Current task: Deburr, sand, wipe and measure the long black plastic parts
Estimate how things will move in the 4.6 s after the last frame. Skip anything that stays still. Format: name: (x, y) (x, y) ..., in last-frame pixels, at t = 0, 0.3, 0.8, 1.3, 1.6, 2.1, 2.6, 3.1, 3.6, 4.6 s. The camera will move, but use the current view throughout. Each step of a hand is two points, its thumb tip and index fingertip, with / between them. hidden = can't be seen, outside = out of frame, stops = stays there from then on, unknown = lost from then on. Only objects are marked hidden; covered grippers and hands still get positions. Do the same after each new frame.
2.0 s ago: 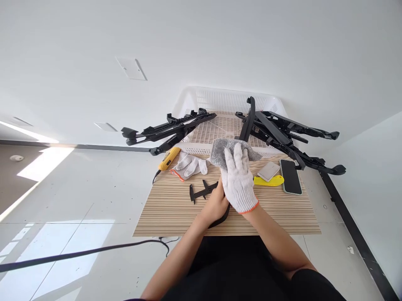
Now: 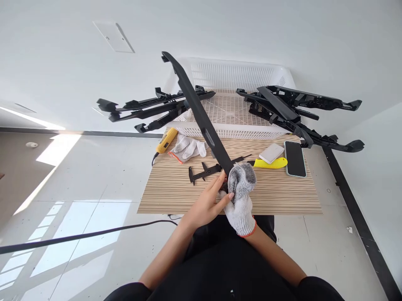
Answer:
long black plastic part: (205, 125) (211, 121) (218, 107) (249, 118) (248, 122) (244, 124) (209, 127) (208, 130) (192, 126) (189, 114)
grey cloth: (242, 176) (238, 176) (233, 179) (233, 180) (230, 181) (225, 186) (225, 186) (221, 208) (222, 217) (226, 206)
left hand: (229, 195)/(227, 170) (229, 194)/(226, 168) (225, 182)/(226, 164) (224, 184)/(227, 172) (218, 173)/(216, 164) (216, 171)/(211, 182) (210, 173)/(217, 175) (219, 170)/(220, 164) (213, 173)/(212, 168) (213, 180)/(212, 175)
right hand: (224, 195)/(231, 177) (224, 195)/(228, 177) (226, 188)/(225, 181) (219, 189)/(222, 180) (221, 190)/(225, 172) (220, 193)/(219, 181) (217, 194)/(216, 174) (227, 192)/(215, 181) (223, 200)/(213, 192) (218, 216)/(215, 180)

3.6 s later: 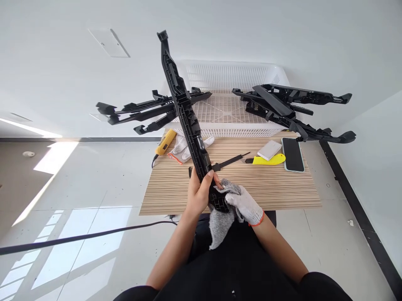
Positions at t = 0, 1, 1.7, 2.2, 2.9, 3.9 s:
long black plastic part: (190, 125) (187, 114) (178, 115) (174, 111) (174, 112) (172, 110)
grey cloth: (224, 213) (228, 202) (231, 202) (231, 196) (235, 194) (233, 191)
left hand: (213, 170)/(212, 166) (213, 177)/(212, 172) (212, 179)/(211, 172) (209, 172)/(207, 166) (211, 175)/(210, 166) (211, 177)/(214, 178)
right hand: (224, 196)/(214, 189) (220, 212)/(215, 178) (223, 211)/(216, 180) (216, 203)/(216, 188) (220, 204)/(220, 178) (219, 203)/(218, 188)

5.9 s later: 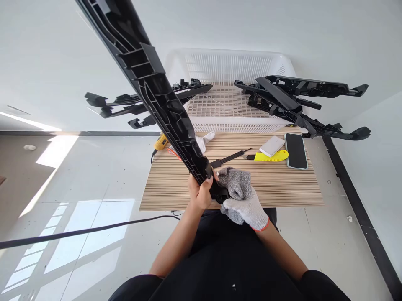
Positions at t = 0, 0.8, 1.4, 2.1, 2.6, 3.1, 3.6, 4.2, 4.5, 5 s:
long black plastic part: (161, 99) (168, 101) (147, 103) (174, 102) (206, 105) (196, 105) (199, 100) (207, 104) (207, 106) (218, 109)
grey cloth: (234, 186) (234, 187) (249, 180) (235, 184) (230, 185) (230, 185) (226, 187) (223, 190) (220, 193) (225, 193)
left hand: (212, 176)/(214, 180) (206, 171)/(210, 170) (202, 163)/(202, 164) (207, 157)/(201, 160) (208, 168)/(213, 160) (201, 164)/(210, 160) (204, 156)/(209, 158) (209, 155)/(209, 160) stops

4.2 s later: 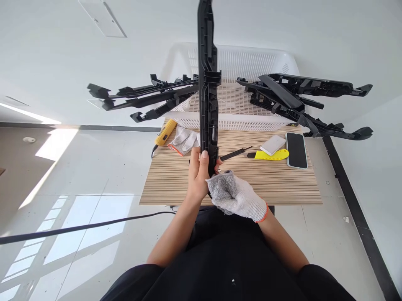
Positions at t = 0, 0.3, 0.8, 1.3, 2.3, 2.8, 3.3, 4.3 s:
long black plastic part: (209, 99) (208, 101) (219, 104) (220, 112) (199, 114) (199, 116) (210, 118) (222, 121)
grey cloth: (222, 187) (218, 190) (224, 190) (220, 192) (221, 191) (229, 192) (298, 146) (233, 140)
left hand: (209, 151)/(209, 157) (206, 153)/(207, 159) (208, 151)/(210, 159) (210, 154)/(213, 160) (201, 150)/(203, 157) (203, 147)/(208, 154) (211, 153)/(214, 151) (220, 161)/(218, 146)
right hand: (212, 200)/(212, 177) (210, 200)/(206, 182) (217, 202)/(211, 184) (215, 204)/(210, 184) (212, 209)/(208, 185) (221, 197)/(218, 183) (242, 158)/(249, 146) (222, 184)/(221, 168)

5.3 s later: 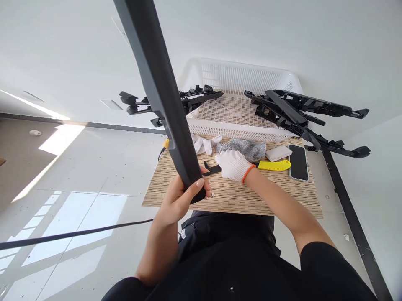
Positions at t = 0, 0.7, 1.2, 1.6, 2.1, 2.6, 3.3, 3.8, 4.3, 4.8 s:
long black plastic part: (165, 96) (196, 100) (231, 129) (237, 135) (238, 135) (238, 133) (236, 134) (236, 136) (226, 123) (224, 124)
black caliper: (215, 169) (253, 133) (261, 140) (264, 145) (257, 143) (256, 144) (255, 145) (256, 143) (249, 172) (244, 173)
left hand: (203, 179)/(205, 174) (203, 194)/(211, 184) (218, 186)/(221, 183) (228, 181)/(223, 185) (229, 178)/(226, 183) (229, 178)/(227, 183) (227, 178)/(228, 184) (225, 178)/(228, 179) (226, 166)/(228, 162) (225, 167)/(226, 159)
right hand: (224, 166)/(221, 163) (243, 144)/(241, 143) (259, 152)/(260, 134) (259, 149)/(263, 146) (257, 143)/(255, 154) (258, 150)/(258, 155) (254, 152)/(255, 148) (254, 151)/(261, 144) (248, 181)/(253, 178) (244, 183)/(247, 177)

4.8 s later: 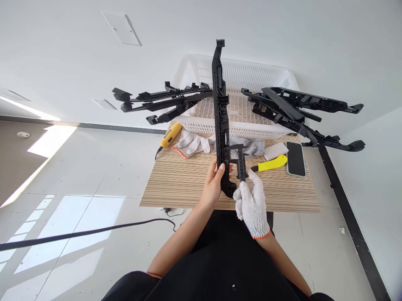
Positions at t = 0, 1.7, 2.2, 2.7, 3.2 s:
long black plastic part: (221, 121) (304, 95) (255, 58) (201, 18) (167, 90)
left hand: (223, 164)/(224, 156) (228, 183)/(235, 177) (179, 159)/(190, 157) (204, 164)/(208, 164) (205, 164)/(210, 165)
right hand: (243, 180)/(245, 174) (312, 79)/(275, 80) unknown

